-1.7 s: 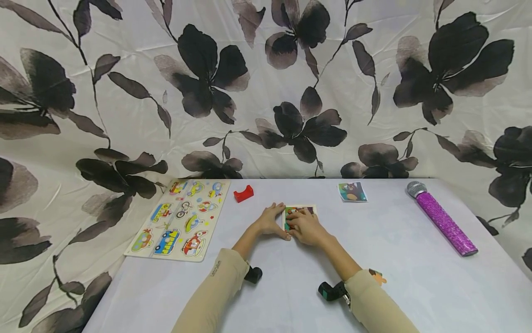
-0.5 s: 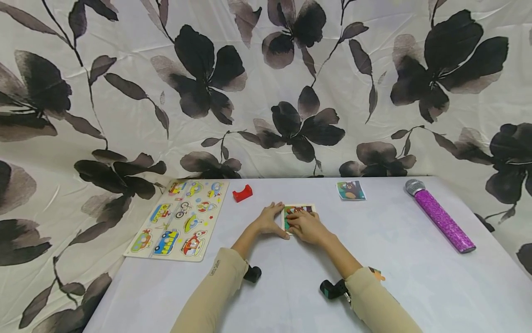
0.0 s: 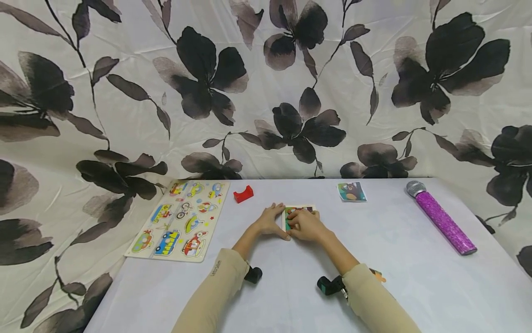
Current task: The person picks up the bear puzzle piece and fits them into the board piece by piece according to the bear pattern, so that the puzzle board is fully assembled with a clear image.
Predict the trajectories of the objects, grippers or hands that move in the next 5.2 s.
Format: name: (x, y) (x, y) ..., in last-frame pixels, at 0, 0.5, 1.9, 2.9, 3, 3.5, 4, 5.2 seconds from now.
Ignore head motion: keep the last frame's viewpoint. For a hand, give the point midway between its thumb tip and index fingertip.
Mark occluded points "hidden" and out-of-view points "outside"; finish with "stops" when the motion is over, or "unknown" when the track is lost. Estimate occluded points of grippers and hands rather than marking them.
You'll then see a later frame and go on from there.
brown and teal bear puzzle piece: hidden hidden (341, 261) (331, 201) (329, 200) (325, 197) (322, 197) (315, 199)
right hand: (279, 226) (284, 227) (334, 260) (325, 200) (323, 198) (319, 194) (315, 196) (309, 196)

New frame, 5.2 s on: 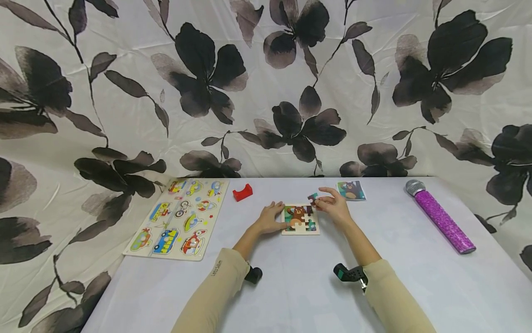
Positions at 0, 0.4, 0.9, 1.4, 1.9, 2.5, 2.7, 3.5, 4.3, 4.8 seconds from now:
brown and teal bear puzzle piece: (314, 198) (314, 200) (311, 203) (308, 214) stops
right hand: (309, 195) (306, 197) (304, 200) (299, 212) (297, 214) (294, 213) (294, 213) (297, 215) (295, 216) (300, 217)

